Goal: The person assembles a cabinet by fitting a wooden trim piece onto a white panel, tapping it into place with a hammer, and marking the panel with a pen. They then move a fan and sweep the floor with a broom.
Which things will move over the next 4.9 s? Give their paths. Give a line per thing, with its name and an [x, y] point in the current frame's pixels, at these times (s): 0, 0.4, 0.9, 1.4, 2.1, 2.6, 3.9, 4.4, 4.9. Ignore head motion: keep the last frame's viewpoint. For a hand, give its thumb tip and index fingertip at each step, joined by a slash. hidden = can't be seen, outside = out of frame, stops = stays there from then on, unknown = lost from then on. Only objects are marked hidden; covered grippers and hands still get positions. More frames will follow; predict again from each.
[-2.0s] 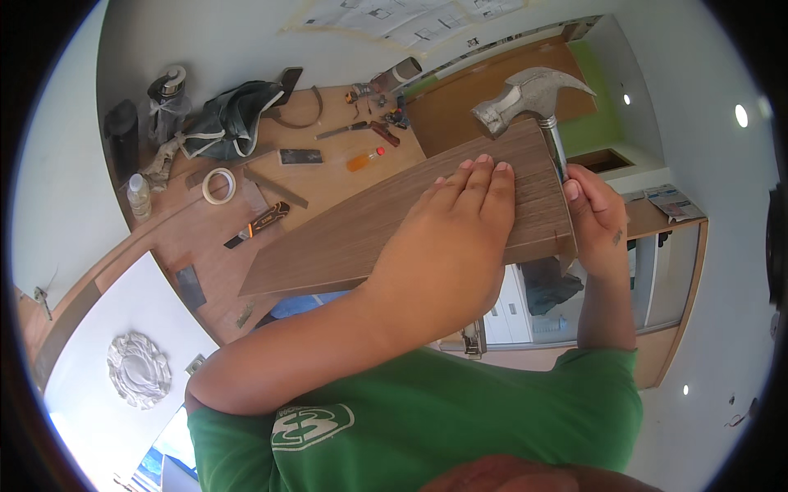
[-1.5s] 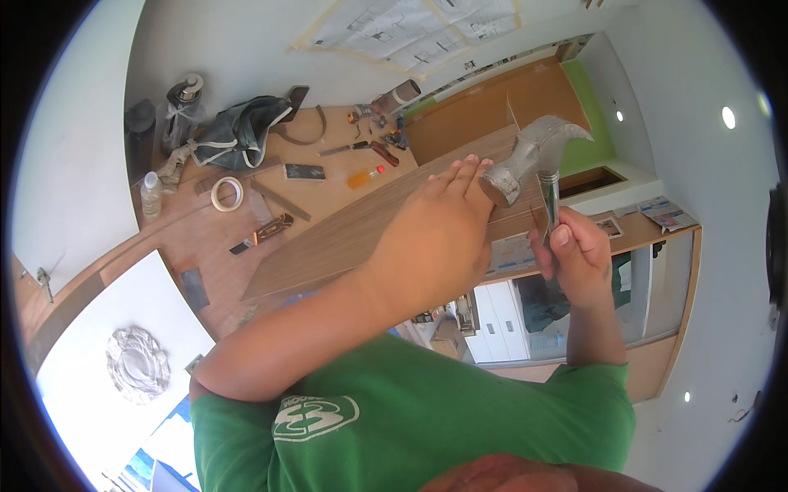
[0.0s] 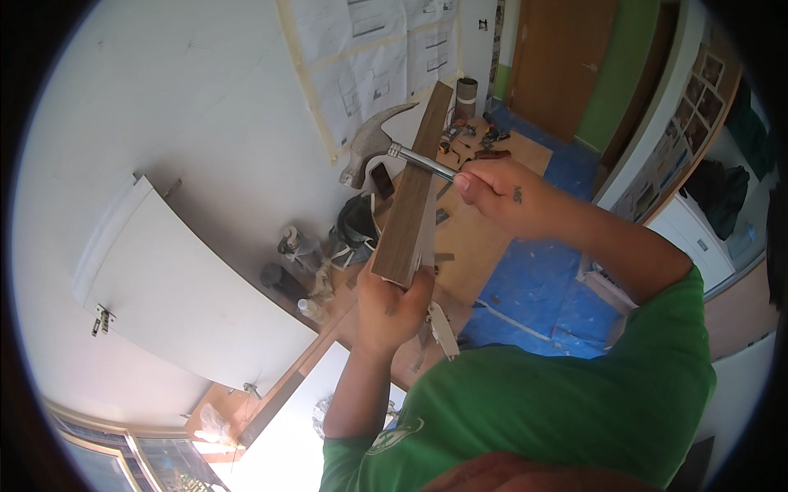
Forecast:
claw hammer with dark green grip: [437, 169] [444, 140] [426, 138] [554, 156] [606, 195] [576, 188] [482, 226] [484, 229] hidden
white and wood-grain cabinet panel with trim strip: [416, 228] [409, 232] [405, 239] [380, 246] [332, 293] [344, 299] [403, 304] [395, 305] [369, 357]
left hand: [424, 267]/[416, 240] [413, 270]/[406, 243] [411, 271]/[404, 246] [383, 292]/[372, 265] [274, 321]/[254, 297] [269, 337]/[247, 313] [408, 375]/[368, 346] [398, 379]/[351, 355] [341, 437]/[302, 420]
right hand: [456, 180]/[477, 201] [457, 146]/[474, 170] [437, 147]/[453, 173] [557, 147]/[553, 166] [612, 184]/[600, 200] [586, 176]/[571, 196] [481, 227]/[486, 237] [483, 235]/[484, 232] [497, 156]/[484, 163]

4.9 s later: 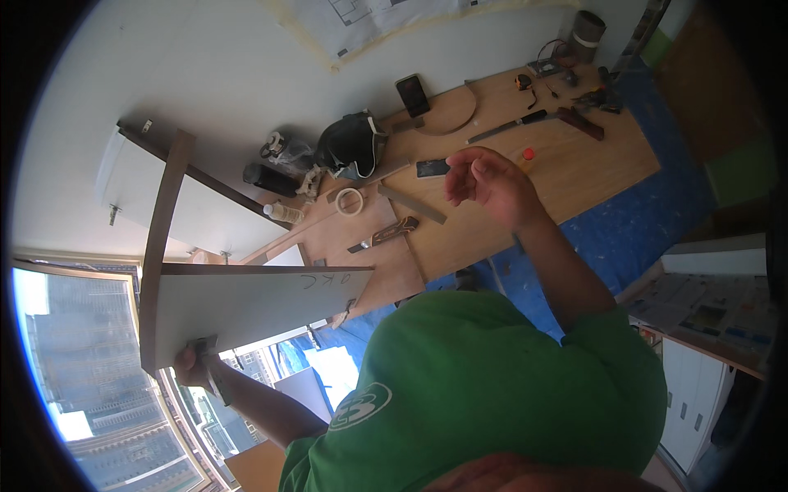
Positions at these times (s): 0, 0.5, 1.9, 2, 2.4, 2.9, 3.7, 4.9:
white and wood-grain cabinet panel with trim strip: [246, 305] [248, 309] [267, 276] [260, 265] [271, 273] [256, 290] [264, 274] [161, 247]
left hand: [184, 356]/[169, 336] [187, 361]/[172, 337] [206, 329]/[189, 289] [216, 316]/[188, 270] [238, 299]/[216, 249] [202, 313]/[167, 255] [210, 321]/[188, 256] [168, 297]/[193, 237]
right hand: [480, 162]/[453, 162] [499, 179]/[471, 162] [374, 217]/[381, 222] [360, 199]/[361, 201] [269, 212]/[264, 183] [268, 209]/[273, 192] [282, 202]/[275, 178] [457, 183]/[448, 187]

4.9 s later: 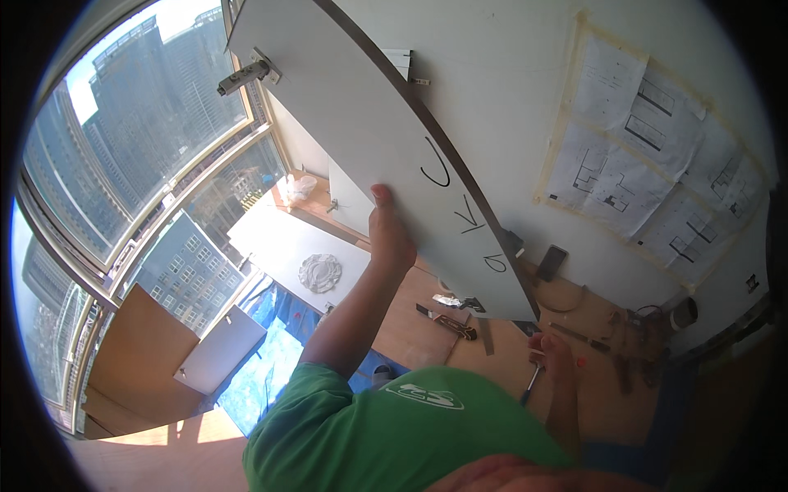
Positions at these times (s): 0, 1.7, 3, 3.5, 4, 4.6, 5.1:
white and wood-grain cabinet panel with trim strip: [394, 160] [416, 237] [399, 248] [404, 277] [403, 281] [428, 291] [439, 311]
left hand: [369, 187]/[403, 183] [353, 278]/[377, 297] [348, 286]/[362, 312] [358, 187]/[351, 153] [365, 170]/[348, 170] [397, 185]/[376, 173] [417, 172]/[394, 165]
right hand: [547, 333]/[535, 332] [487, 226]/[496, 192] [380, 189]/[406, 176] [376, 201]/[395, 184] [472, 301]/[471, 297] [479, 440]/[481, 441] [479, 437]/[482, 435]

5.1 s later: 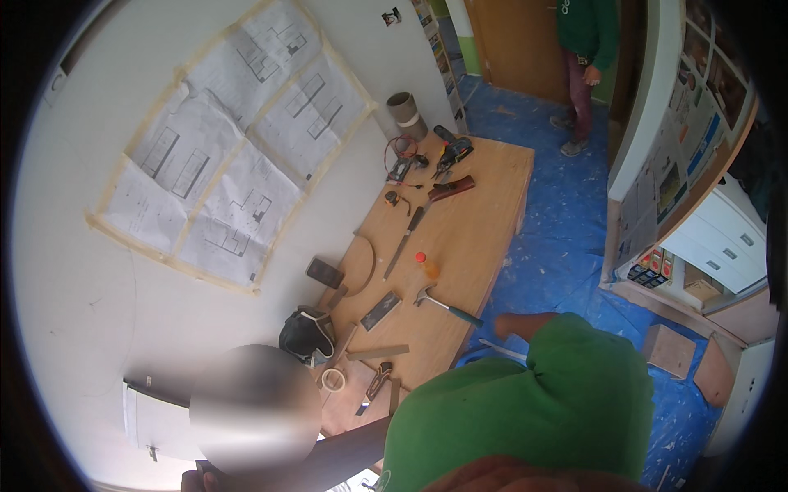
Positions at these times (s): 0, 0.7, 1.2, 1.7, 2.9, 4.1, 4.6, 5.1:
white and wood-grain cabinet panel with trim strip: [323, 458] [289, 477] [271, 491] outside outside outside outside outside
left hand: [205, 472]/[205, 478] [219, 481]/[211, 485] outside/[215, 491] outside [238, 472]/[222, 491] outside outside outside
right hand: [506, 339]/[504, 335] [506, 333]/[507, 334] [502, 320]/[509, 322] [507, 316]/[505, 315] [504, 321]/[506, 318] [500, 329]/[501, 327] [511, 336]/[511, 334] [410, 310]/[428, 319]

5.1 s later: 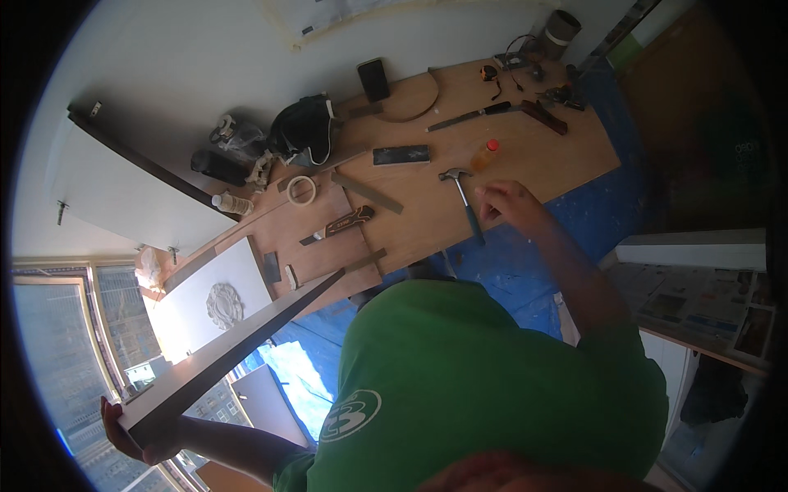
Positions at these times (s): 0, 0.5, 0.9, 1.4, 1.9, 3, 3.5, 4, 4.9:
white and wood-grain cabinet panel with trim strip: [234, 347] [230, 326] [238, 317] [221, 309] [217, 305] hidden hidden hidden [151, 204]
left hand: [149, 462]/[104, 403] [123, 419]/[94, 368] [116, 403]/[95, 361] [100, 373]/[83, 334] [116, 349]/[92, 314] unknown
right hand: [479, 188]/[484, 211] [479, 125]/[480, 154] [463, 163]/[463, 163] [451, 235]/[448, 236] [468, 248]/[462, 252] [500, 262]/[501, 264] [475, 270]/[476, 271] [468, 287]/[472, 289] [462, 299]/[461, 304]

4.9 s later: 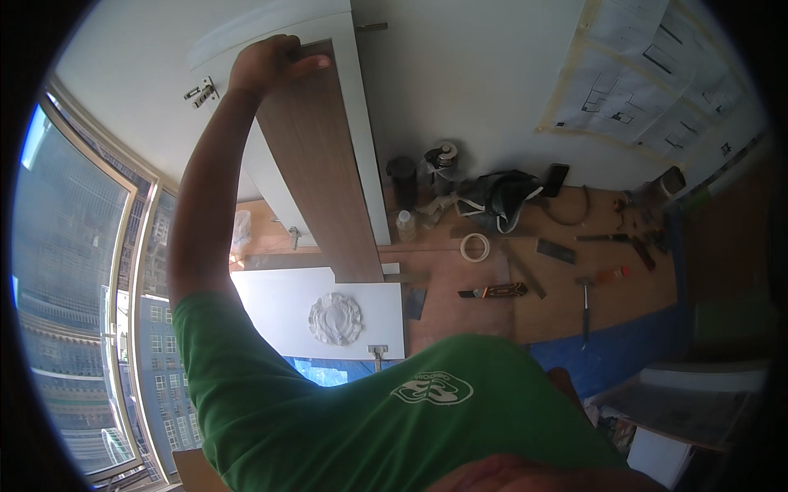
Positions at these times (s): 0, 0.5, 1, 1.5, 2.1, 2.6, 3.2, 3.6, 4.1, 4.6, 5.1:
white and wood-grain cabinet panel with trim strip: [323, 172] [315, 175] [305, 175] [305, 175] hidden hidden hidden hidden hidden hidden hidden
left hand: [329, 65]/[290, 63] [307, 59]/[294, 44] [478, 251]/[477, 227] [580, 380]/[568, 383] [587, 341]/[574, 353] [674, 282]/[665, 286] [671, 297]/[668, 304] [697, 237]/[693, 242] [734, 224]/[731, 228] [725, 197]/[722, 202] [719, 158]/[719, 162]
right hand: [543, 381]/[541, 385] [529, 390]/[527, 394] [534, 410]/[534, 412] [566, 428]/[563, 430] [639, 406]/[636, 408] [653, 390]/[652, 392] [711, 318]/[710, 318] [700, 328]/[701, 329] [710, 282]/[710, 283] [716, 237]/[715, 238] [707, 196]/[707, 198]

